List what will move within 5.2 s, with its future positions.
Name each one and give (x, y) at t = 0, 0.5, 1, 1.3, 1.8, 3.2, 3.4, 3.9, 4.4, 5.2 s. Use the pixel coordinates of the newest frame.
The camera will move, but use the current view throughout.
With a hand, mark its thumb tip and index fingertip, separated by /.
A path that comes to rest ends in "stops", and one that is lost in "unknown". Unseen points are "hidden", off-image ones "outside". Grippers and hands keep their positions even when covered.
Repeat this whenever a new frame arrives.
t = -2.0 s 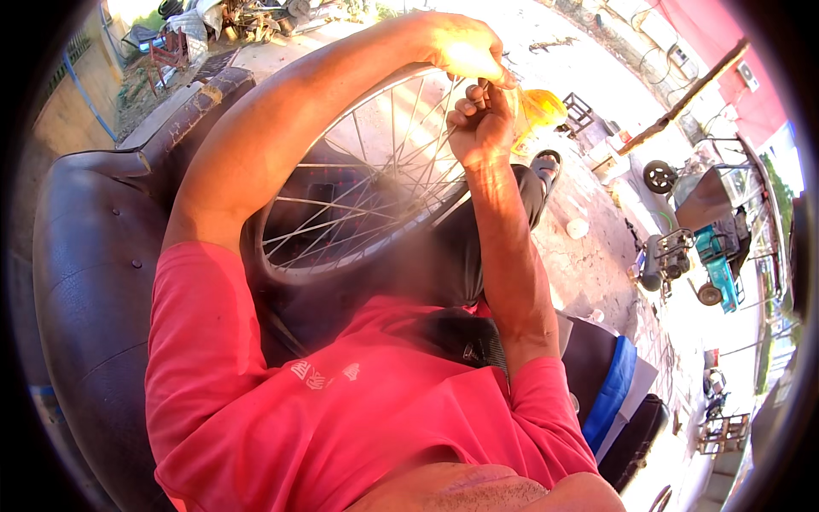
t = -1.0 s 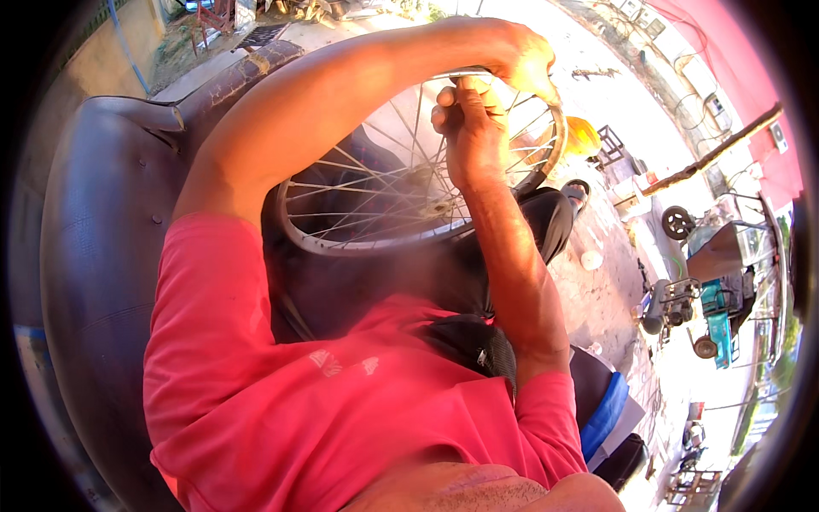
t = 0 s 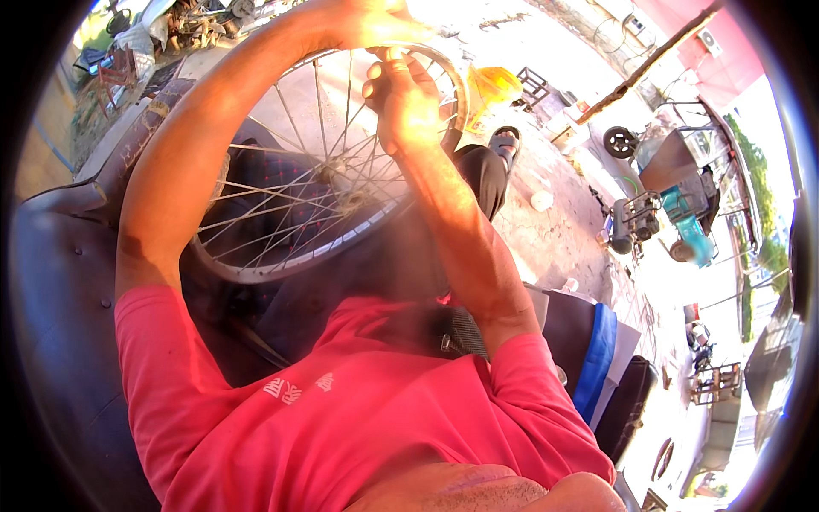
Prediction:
left hand: (423, 36)/(412, 39) (422, 33)/(412, 39) (433, 42)/(399, 39) (428, 38)/(403, 35) (427, 32)/(396, 33) (422, 26)/(392, 27) (423, 33)/(393, 32) (423, 25)/(385, 30) (429, 28)/(391, 32) (437, 30)/(396, 31)
right hand: (393, 50)/(379, 60) (391, 49)/(382, 51) (394, 53)/(386, 58) (394, 50)/(385, 53) (389, 47)/(383, 51) (356, 51)/(363, 50) (349, 52)/(354, 57) (347, 43)/(349, 48) (353, 42)/(354, 50) (361, 41)/(362, 47)

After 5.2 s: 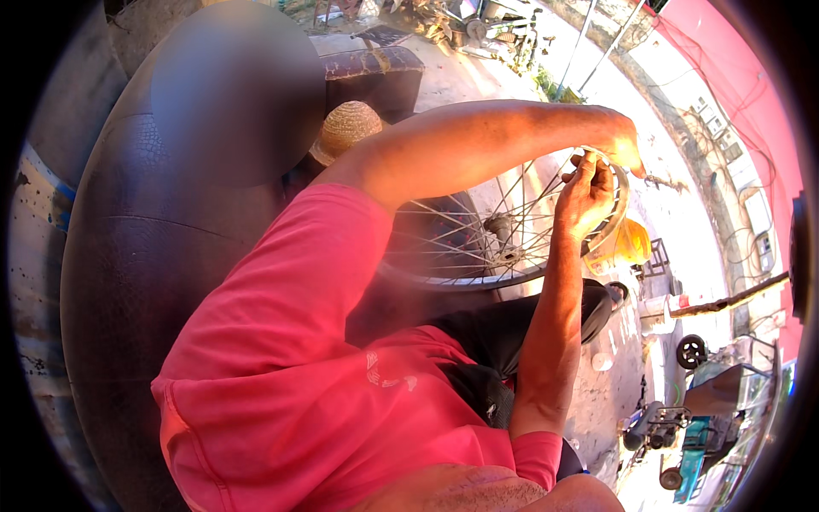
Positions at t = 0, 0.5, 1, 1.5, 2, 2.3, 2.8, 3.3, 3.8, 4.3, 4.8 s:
left hand: (639, 183)/(610, 160) (643, 184)/(612, 163) (644, 190)/(615, 170) (645, 192)/(617, 172) (646, 192)/(620, 171) (648, 196)/(624, 172) (651, 204)/(632, 179) (650, 200)/(630, 173) (647, 194)/(622, 170) (650, 200)/(625, 175) (648, 191)/(621, 169)
right hand: (590, 152)/(585, 156) (593, 154)/(587, 158) (598, 157)/(594, 159) (602, 159)/(597, 160) (603, 160)/(599, 161) (607, 163)/(601, 165) (611, 166)/(606, 167) (609, 166)/(599, 167) (607, 164)/(601, 164) (608, 165)/(604, 165) (604, 161)/(597, 162)

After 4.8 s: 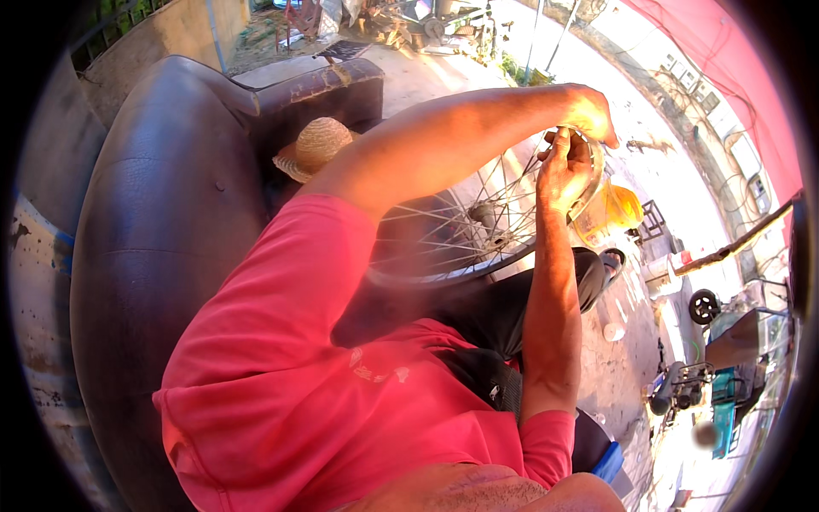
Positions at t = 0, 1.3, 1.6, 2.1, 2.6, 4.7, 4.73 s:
spoked metal bicycle wheel: (486, 218) (481, 222) (479, 220) (479, 207) (508, 198) (485, 195) (485, 195)
left hand: (614, 148)/(584, 133) (605, 149)/(578, 129) (599, 147)/(576, 126) (561, 126)/(564, 110) (543, 141)/(549, 106) (585, 129)/(575, 111) (585, 129)/(575, 111)
right hand: (562, 127)/(556, 130) (578, 165)/(576, 161) (576, 153)/(570, 150) (560, 130)/(559, 128) (526, 133)/(528, 136) (486, 132)/(497, 132) (485, 132)/(496, 132)

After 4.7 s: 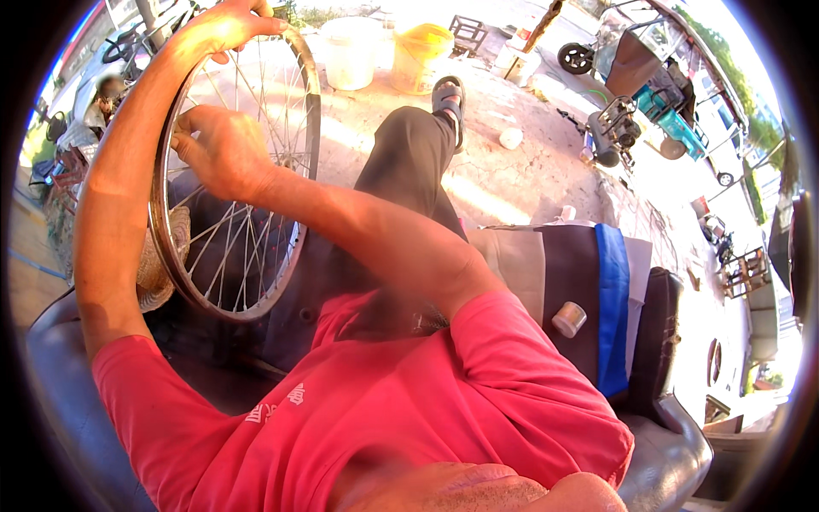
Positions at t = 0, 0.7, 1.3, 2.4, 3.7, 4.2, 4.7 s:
spoked metal bicycle wheel: (243, 179) (248, 186) (234, 194) (240, 185) (232, 189) stops
left hand: (279, 27)/(263, 23) (292, 20)/(268, 28) (294, 2)/(273, 25) (305, 6)/(272, 27) (281, 16)/(269, 20) (285, 16)/(270, 20) (273, 13)/(260, 24)
right hand: (177, 149)/(189, 134) (187, 137)/(195, 133) (181, 142)/(188, 138) (214, 96)/(219, 86) (200, 106)/(197, 116) (205, 100)/(200, 117) (209, 83)/(214, 84)

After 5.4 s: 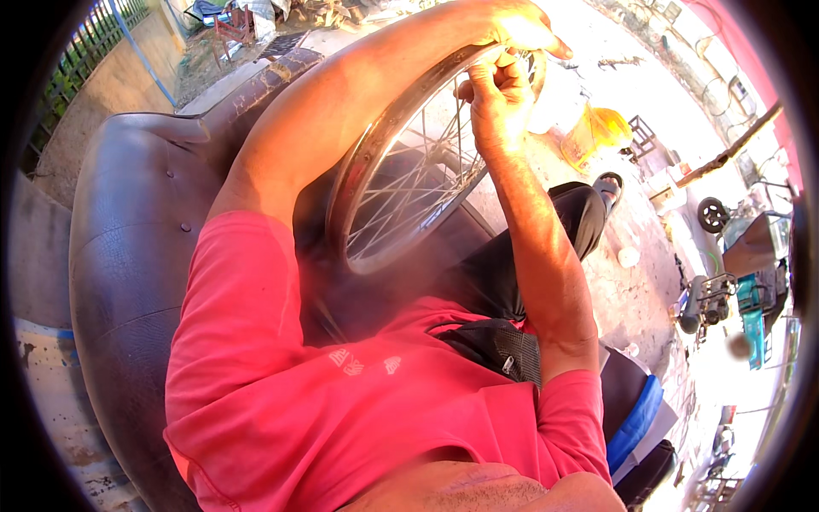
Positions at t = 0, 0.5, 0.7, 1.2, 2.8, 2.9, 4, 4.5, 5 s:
spoked metal bicycle wheel: (435, 156) (439, 156) (435, 158) (434, 158) (426, 166) (422, 166) (412, 164) (420, 187) (426, 185)
left hand: (564, 51)/(541, 45) (564, 53)/(544, 45) (561, 52)/(539, 45) (563, 54)/(541, 46) (564, 74)/(542, 60) (564, 71)/(541, 61) (498, 28)/(506, 35) (481, 70)/(499, 77) (509, 92)/(517, 87)
right hand: (475, 55)/(472, 61) (481, 56)/(474, 60) (475, 59)/(468, 63) (480, 61)/(471, 66) (500, 60)/(500, 63) (501, 60)/(499, 65) outside outside/(485, 28) (497, 16)/(495, 30)

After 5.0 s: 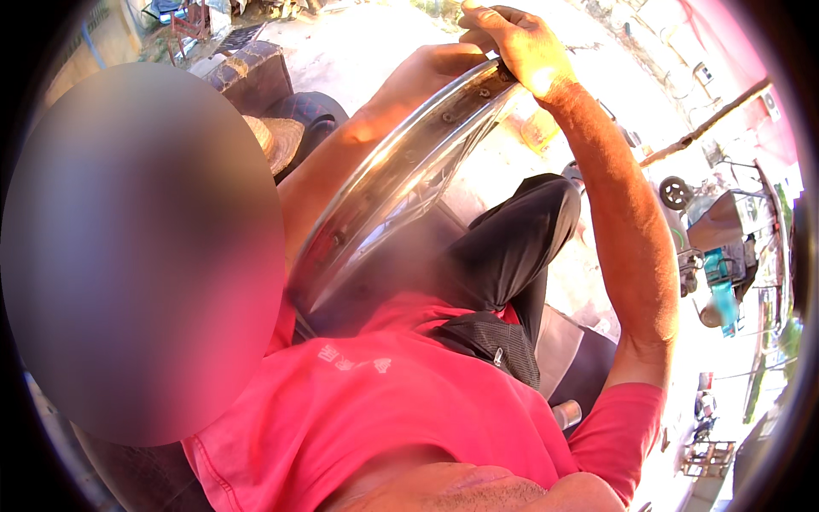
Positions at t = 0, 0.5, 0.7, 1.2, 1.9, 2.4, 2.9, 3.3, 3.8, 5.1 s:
left hand: (492, 87)/(499, 81) (479, 70)/(495, 68) (434, 88)/(503, 68) (470, 86)/(488, 75) (468, 96)/(495, 75) (476, 81)/(497, 73) unknown
right hand: (483, 8)/(476, 22) outside/(466, 15) outside/(463, 14) outside/(465, 9) outside/(463, 17) outside/(470, 11) outside/(465, 16) outside/(445, 14) (441, 1)/(444, 23) (443, 11)/(447, 29)

